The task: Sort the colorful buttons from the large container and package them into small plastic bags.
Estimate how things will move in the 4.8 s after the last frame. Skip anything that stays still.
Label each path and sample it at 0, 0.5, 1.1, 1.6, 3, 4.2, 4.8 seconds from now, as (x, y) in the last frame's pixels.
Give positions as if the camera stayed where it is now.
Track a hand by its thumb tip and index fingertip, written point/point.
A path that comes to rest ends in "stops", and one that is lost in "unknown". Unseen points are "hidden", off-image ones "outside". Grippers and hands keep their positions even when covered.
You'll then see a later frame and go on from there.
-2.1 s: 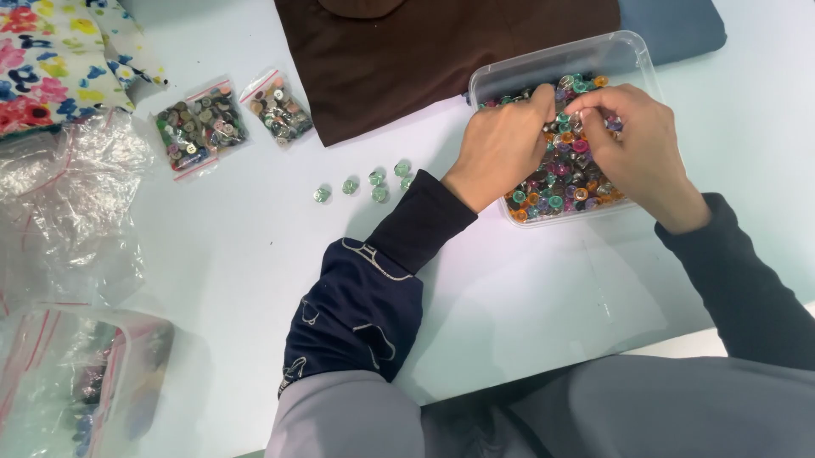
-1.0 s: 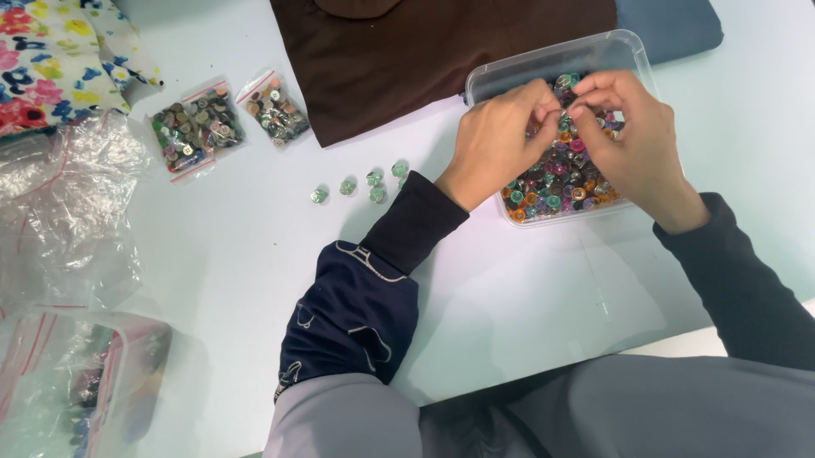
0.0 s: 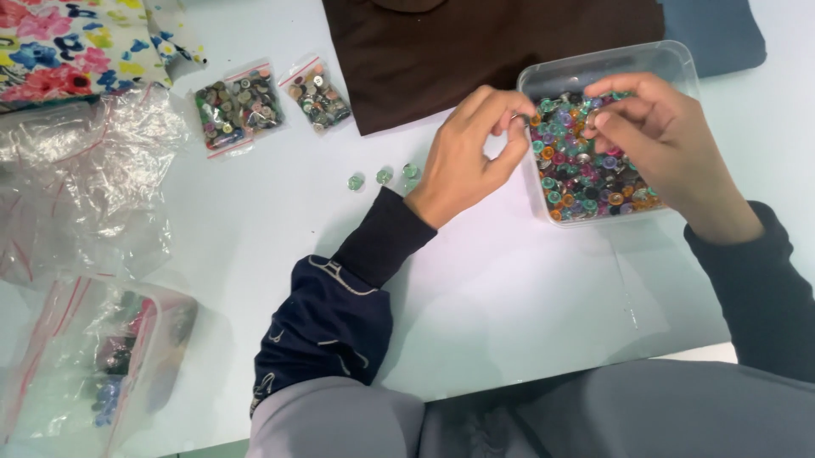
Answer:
pale green button: (520, 118) (371, 206) (366, 208) (365, 204) (363, 205) (357, 209) (357, 209)
pale green button: (592, 120) (425, 203) (400, 205) (394, 203) (393, 193) (389, 202) (389, 202)
left hand: (514, 125)/(531, 118) (363, 212)/(365, 204) (359, 213)/(355, 208) (356, 211)/(351, 210) (362, 213)/(354, 205) (593, 164)/(598, 151) (544, 162)/(586, 145)
right hand: (600, 116)/(585, 98) (422, 218)/(408, 199) (392, 213)/(397, 209) (389, 213)/(389, 211) (392, 205)/(390, 198) (641, 185)/(617, 154) (656, 147)/(645, 125)

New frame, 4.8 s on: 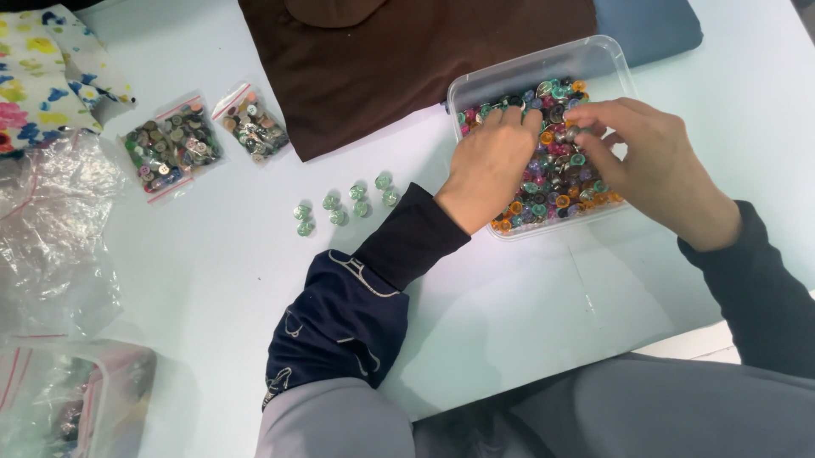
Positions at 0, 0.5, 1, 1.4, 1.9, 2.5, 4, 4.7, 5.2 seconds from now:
pale green button: hidden hidden hidden hidden hidden hidden (556, 139) (236, 227) (240, 263)
pale green button: hidden hidden hidden hidden (574, 131) (568, 134) (566, 134) (369, 199) (282, 225)
left hand: (486, 160)/(522, 140) (550, 186)/(527, 137) (545, 181)/(531, 142) (547, 138)/(558, 119) (518, 152)/(533, 160) (525, 156)/(532, 172) (552, 125)/(561, 133) (254, 206)/(269, 212) (263, 250)/(265, 243)
right hand: (583, 138)/(569, 118) (605, 170)/(561, 120) (580, 151)/(571, 146) (583, 130)/(566, 124) (586, 141)/(581, 133) (579, 142)/(572, 136) (569, 144)/(570, 136) (368, 214)/(368, 215) (276, 231)/(272, 230)

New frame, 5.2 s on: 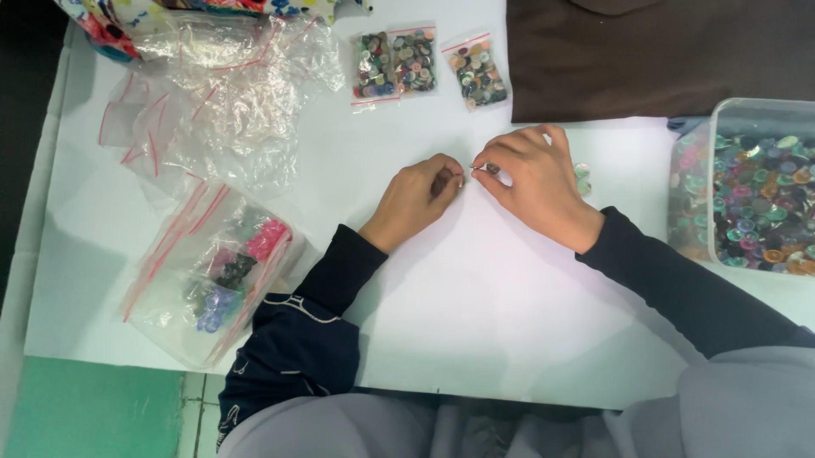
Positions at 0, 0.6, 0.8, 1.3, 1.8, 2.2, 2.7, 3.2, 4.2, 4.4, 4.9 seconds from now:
small clear zip bag with red seal: hidden hidden hidden hidden (337, 168) (383, 167) (379, 162) (382, 138) (473, 137) (495, 176) (505, 191)
small clear zip bag with red seal: hidden hidden hidden hidden (314, 171) (355, 188) (356, 172) stops
left hand: (458, 181)/(459, 176) (460, 182)/(455, 175) (448, 175)/(446, 162) (346, 167)/(302, 131) (387, 187)/(363, 156) (427, 209)/(413, 180) (409, 199)/(414, 187) (407, 198)/(411, 174) (471, 131)/(457, 99) (508, 148)/(518, 137) (504, 164)/(512, 156)
right hand: (481, 169)/(480, 166) (472, 175)/(473, 170) (465, 173)/(466, 166) (354, 217)/(345, 192) (374, 184)/(354, 165) (383, 176)/(368, 158) (387, 174)/(383, 174) (389, 167)/(383, 158) (509, 191)/(489, 169) (520, 193)/(506, 182) (541, 178)/(541, 166)

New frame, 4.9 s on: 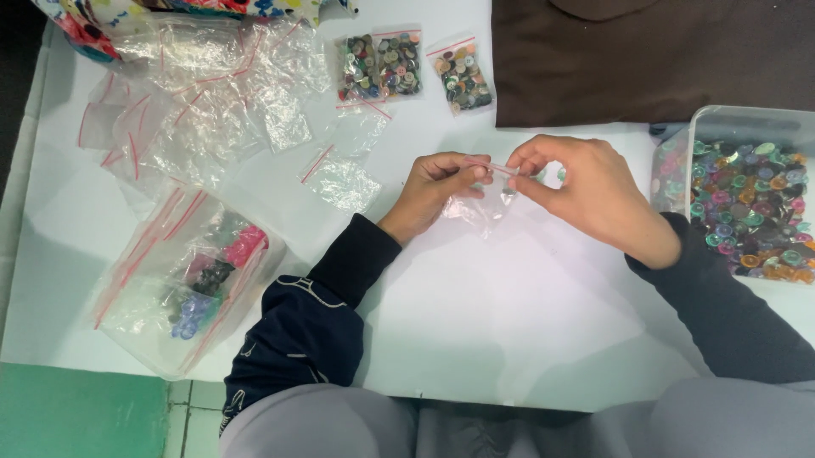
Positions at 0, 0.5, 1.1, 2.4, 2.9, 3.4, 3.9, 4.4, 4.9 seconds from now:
small clear zip bag with red seal: (481, 197) (480, 220) (492, 207) (416, 184) (408, 172) (410, 172) (462, 195) (441, 169) (444, 170)
pale green button: (478, 172) (478, 172) (478, 172) (478, 172) (478, 172) (478, 172) (482, 163) (488, 153) (494, 142)
pale green button: (477, 187) (477, 187) (477, 187) (477, 187) (477, 187) (477, 187) (477, 186) (478, 185) (496, 146)
pale green button: hidden hidden hidden hidden (444, 180) (476, 139) hidden hidden hidden
pale green button: (455, 171) (455, 171) (455, 171) hidden (449, 170) (480, 136) hidden hidden hidden
left hand: (482, 170)/(489, 162) (493, 193)/(489, 182) (470, 166)/(521, 177) (402, 136)/(465, 155) (368, 122)/(453, 119) (378, 129)/(444, 136) (448, 160)/(490, 165) (409, 124)/(463, 131) (420, 126)/(470, 133)
right hand: (515, 185)/(515, 173) (503, 191)/(491, 182) (494, 179)/(493, 172) (505, 144)/(490, 134) (456, 190)/(443, 181) (479, 144)/(479, 131) (491, 166)/(478, 161) (489, 190)/(475, 174) (498, 152)/(490, 143)

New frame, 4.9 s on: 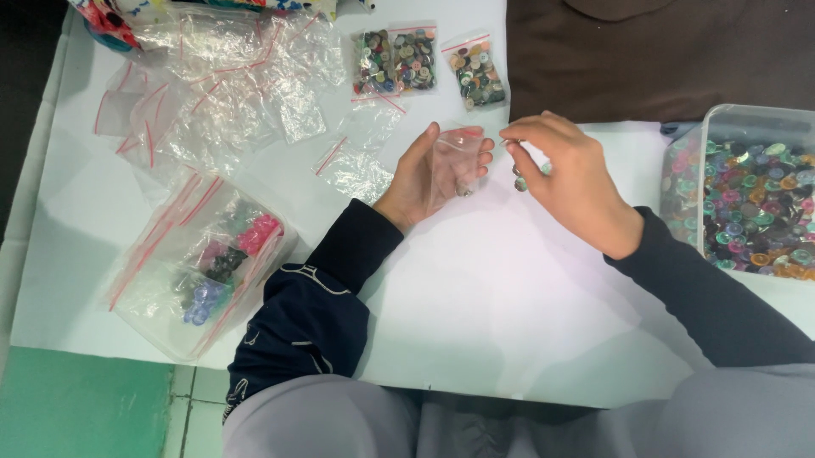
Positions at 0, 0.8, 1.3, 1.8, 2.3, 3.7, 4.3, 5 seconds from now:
small clear zip bag with red seal: (456, 165) (471, 165) (471, 164) (488, 191) (494, 197) (496, 187) stops
pale green button: (518, 169) (518, 169) (517, 173) (503, 161) hidden hidden hidden hidden
pale green button: (546, 168) hidden hidden hidden hidden (546, 145) hidden hidden
pale green button: (547, 184) (547, 184) (547, 184) (547, 184) hidden (548, 147) hidden hidden
pale green button: (577, 170) (577, 170) (577, 170) (577, 170) (577, 170) (577, 170) (563, 160) (545, 146)
pale green button: (579, 183) (579, 183) (579, 183) (579, 183) (579, 183) (579, 183) (565, 167) (550, 149)
pale green button: (521, 184) (521, 184) (520, 181) (506, 164) hidden hidden hidden hidden
left hand: (434, 121)/(483, 130) (433, 118)/(493, 140) (438, 122)/(491, 130) (479, 152)/(518, 163) (490, 167)/(517, 179) (487, 156)/(526, 162) (477, 145)/(520, 156) (482, 149)/(521, 164)
right hand: (512, 148)/(504, 139) (521, 174)/(513, 153) (519, 183)/(510, 173) (500, 169)/(495, 156) (504, 174)/(499, 169) (549, 146)/(549, 145) (556, 156)/(543, 139) (546, 155)/(544, 142)

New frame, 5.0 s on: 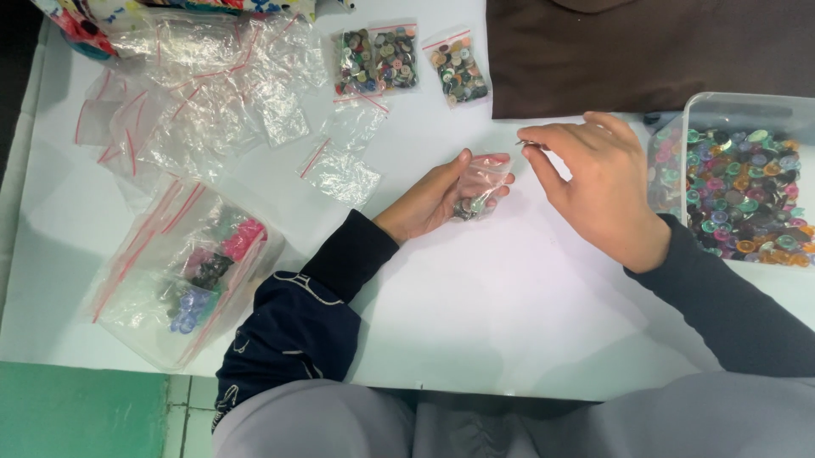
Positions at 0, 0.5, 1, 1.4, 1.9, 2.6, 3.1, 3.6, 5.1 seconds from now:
small clear zip bag with red seal: (481, 186) (480, 186) (481, 178) (519, 135) (514, 149) (507, 155) (512, 163) (511, 153) (490, 201)
left hand: (466, 147)/(506, 161) (461, 146)/(508, 156) (436, 145)/(501, 140) (489, 185)/(487, 154) (494, 187)/(487, 174) (486, 178)/(486, 186) (488, 183)/(482, 182) (490, 179)/(489, 176) (487, 193)/(485, 184)
right hand: (530, 151)/(527, 138) (511, 156)/(505, 136) (482, 190)/(484, 183) (516, 143)/(511, 139) (496, 173)/(492, 159) (505, 157)/(499, 157) (508, 168)/(503, 158) (505, 162)/(499, 157) (505, 166)/(502, 172)

